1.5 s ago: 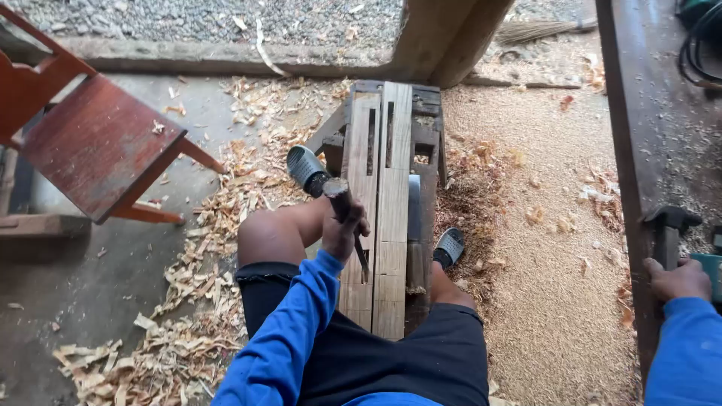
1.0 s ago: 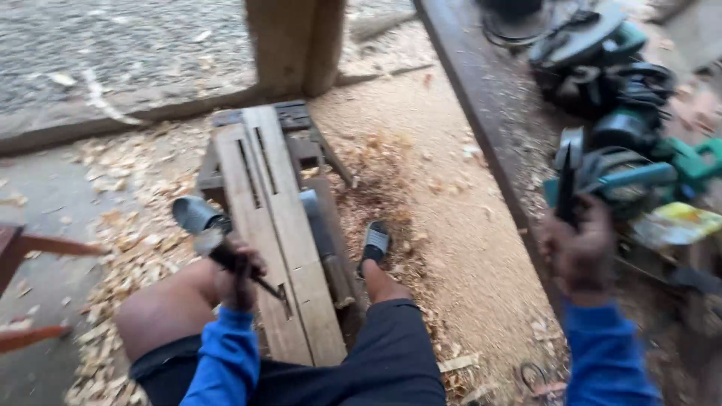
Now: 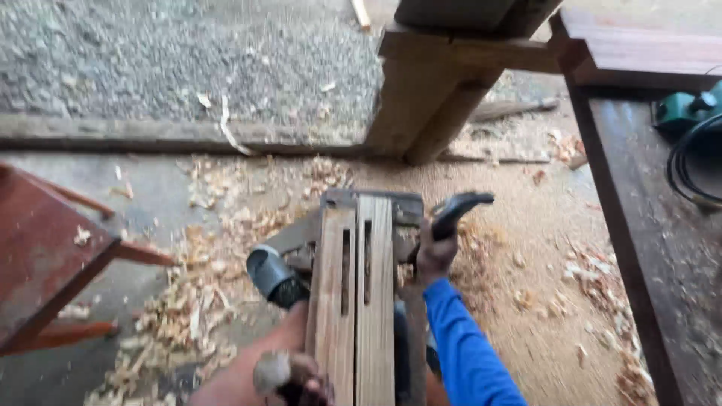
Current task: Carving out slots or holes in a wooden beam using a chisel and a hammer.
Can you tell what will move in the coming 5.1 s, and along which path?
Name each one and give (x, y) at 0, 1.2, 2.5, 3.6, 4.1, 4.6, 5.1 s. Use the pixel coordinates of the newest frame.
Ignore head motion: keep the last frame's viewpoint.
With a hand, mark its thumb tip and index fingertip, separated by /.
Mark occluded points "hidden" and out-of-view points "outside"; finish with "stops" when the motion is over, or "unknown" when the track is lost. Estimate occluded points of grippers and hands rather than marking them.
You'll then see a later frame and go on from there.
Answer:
wooden-handled chisel: hidden outside (344, 348) outside outside outside outside
claw hammer: (447, 222) outside (460, 252) outside outside outside outside
right hand: (424, 218)/(433, 215) outside (438, 280)/(441, 279) outside outside outside outside

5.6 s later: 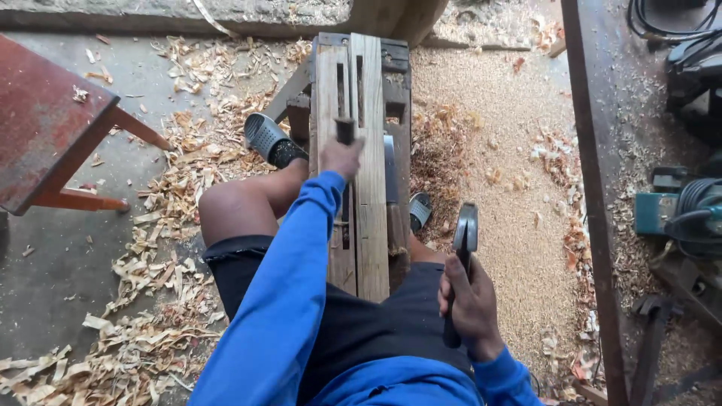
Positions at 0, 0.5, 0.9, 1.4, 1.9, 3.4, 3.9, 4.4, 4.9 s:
wooden-handled chisel: (345, 152) (345, 171) (352, 175) (352, 165) (359, 160) (353, 166) (355, 165) (358, 166) (373, 283)
claw hammer: (461, 262) (453, 248) (459, 198) (398, 123) (432, 52) (379, 141) (386, 101) (414, 44) (422, 128)
left hand: (366, 138)/(355, 148) (373, 151)/(361, 162) (379, 163)/(369, 162) (374, 157)/(364, 160) (377, 154)/(369, 158) (370, 153)/(362, 151) (370, 160)/(358, 157) (372, 163)/(359, 162) (390, 267)/(387, 267)
right hand: (454, 258)/(448, 274) (444, 246)/(440, 261) (447, 211)/(443, 209) (399, 139)/(408, 136) (419, 70)/(426, 81) (372, 154)/(392, 154) (383, 121)/(399, 127) (393, 89)/(403, 105) (404, 141)/(418, 154)

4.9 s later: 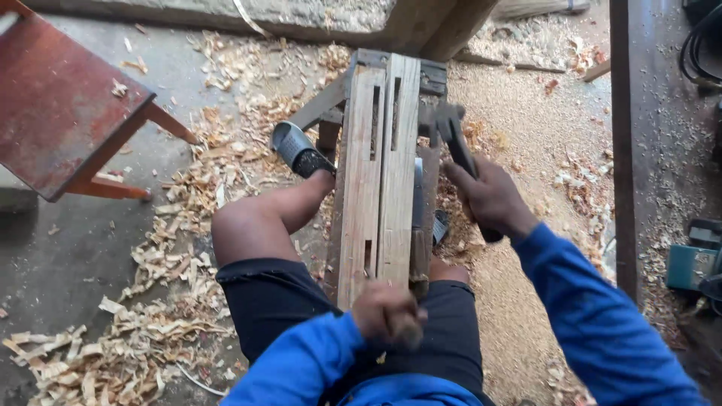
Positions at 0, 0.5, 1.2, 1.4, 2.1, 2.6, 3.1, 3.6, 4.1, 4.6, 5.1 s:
wooden-handled chisel: (391, 314) (389, 186) (376, 190) (381, 188) (415, 265) (400, 174) (380, 239) (401, 335) (403, 334) (391, 339) (376, 330)
claw hammer: (464, 160) (564, 113) (441, 132) (490, 58) (472, 312) (467, 330) (458, 332) (457, 328) (459, 332) (460, 331) (436, 373)
left hand: (410, 298)/(408, 298) (416, 181)/(400, 182) (395, 191)/(384, 195) (399, 188)/(386, 190) (447, 272)/(441, 257) (427, 183)/(414, 154) (413, 230)/(393, 240) (420, 362)/(425, 353) (422, 369)/(422, 349) (415, 378)/(410, 364) (388, 365)/(391, 358)
right hand: (443, 173)/(455, 186) (540, 128)/(529, 141) (434, 133)/(442, 149) (469, 85)/(472, 89) (460, 308)/(459, 325) (454, 329)/(455, 342) (446, 331)/(446, 344) (445, 330)/(443, 341) (448, 329)/(444, 339) (448, 334)/(443, 345) (431, 390)/(444, 384)

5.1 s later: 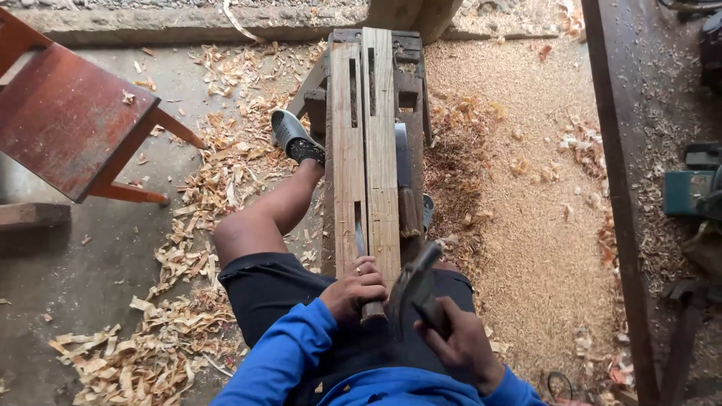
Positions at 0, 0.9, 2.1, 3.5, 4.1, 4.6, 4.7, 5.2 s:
wooden-handled chisel: (367, 274) (374, 264) (375, 256) (372, 262) (377, 155) (366, 187) (370, 192) (372, 199)
claw hammer: (426, 307) (406, 319) (440, 401) (401, 304) (447, 304) (440, 291) (443, 286) (408, 212)
left hand: (381, 307)/(383, 299) (384, 288)/(388, 283) (384, 284)/(386, 269) (391, 281)/(387, 270) (426, 164)/(403, 142) (392, 177)/(382, 175) (395, 182)/(386, 179) (395, 203)/(396, 186)
right hand: (421, 322)/(435, 317) (414, 333)/(420, 316) (409, 378)/(431, 358) (408, 330)/(418, 320) (429, 319)/(448, 324) (422, 300)/(429, 308) (426, 296)/(431, 302) (407, 235)/(420, 221)

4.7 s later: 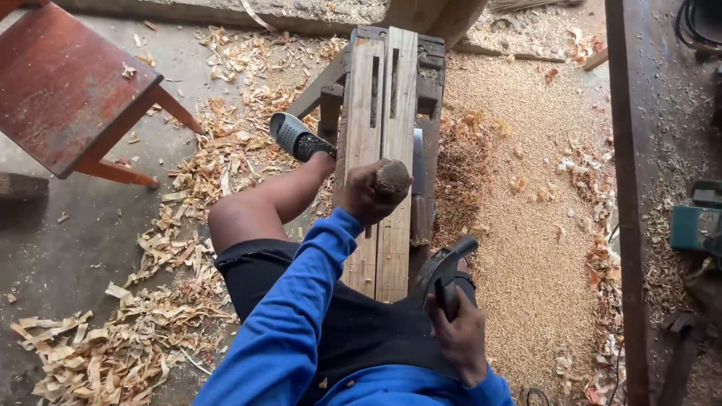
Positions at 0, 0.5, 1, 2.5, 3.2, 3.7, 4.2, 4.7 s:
wooden-handled chisel: (384, 189) (383, 197) (391, 159) (385, 175) (387, 173) (380, 221) (387, 281) (383, 275)
claw hammer: (447, 289) (420, 212) (464, 263) (541, 245) (633, 245) (458, 269) (466, 290) (481, 340)
left hand: (409, 182)/(401, 177) (406, 203)/(408, 185) (426, 156)/(411, 145) (413, 168)/(398, 170) (413, 169)/(406, 162) (407, 247)/(397, 249) (420, 305)/(406, 304) (403, 302)/(398, 294)
right hand: (430, 298)/(434, 304) (419, 236)/(432, 222) (468, 269)/(451, 283) (517, 269)/(488, 252) (596, 243)/(555, 204) (451, 285)/(442, 295) (458, 300)/(450, 309) (461, 335)/(464, 318)

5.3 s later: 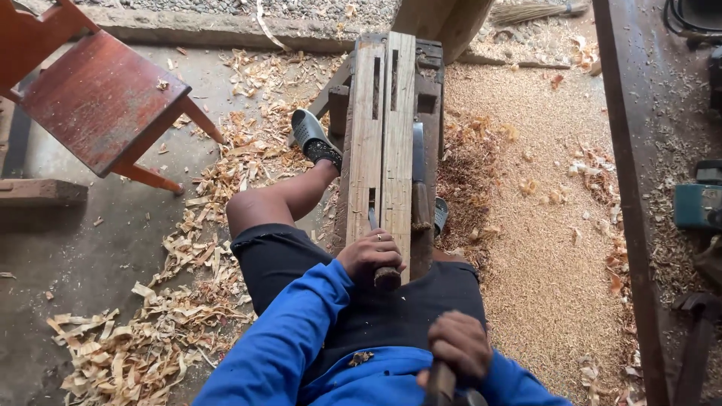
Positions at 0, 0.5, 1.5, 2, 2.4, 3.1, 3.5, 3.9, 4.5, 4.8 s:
wooden-handled chisel: (380, 250) (374, 200) (374, 257) (376, 253) (375, 257) (365, 229) (363, 172) (380, 167) (378, 167) (384, 168)
claw hammer: (443, 381) (411, 223) (427, 373) (406, 298) (403, 302) (457, 320) (449, 285) (565, 231) (452, 280) (462, 270)
left hand: (401, 270)/(395, 264) (390, 206)/(391, 199) (396, 276)/(388, 266) (386, 267)/(390, 261) (384, 266)/(391, 262) (392, 237)/(378, 233) (394, 164)/(373, 171) (406, 165)/(396, 162) (404, 168)/(392, 169) (406, 159)/(396, 164)
right hand: (415, 382)/(432, 349) (406, 241)/(416, 234) (417, 364)/(422, 343) (405, 339)/(417, 322) (403, 309)/(419, 301) (441, 347)/(445, 329) (445, 294)/(435, 298) (493, 234)/(472, 219) (451, 288)/(441, 305) (471, 267)/(453, 287)

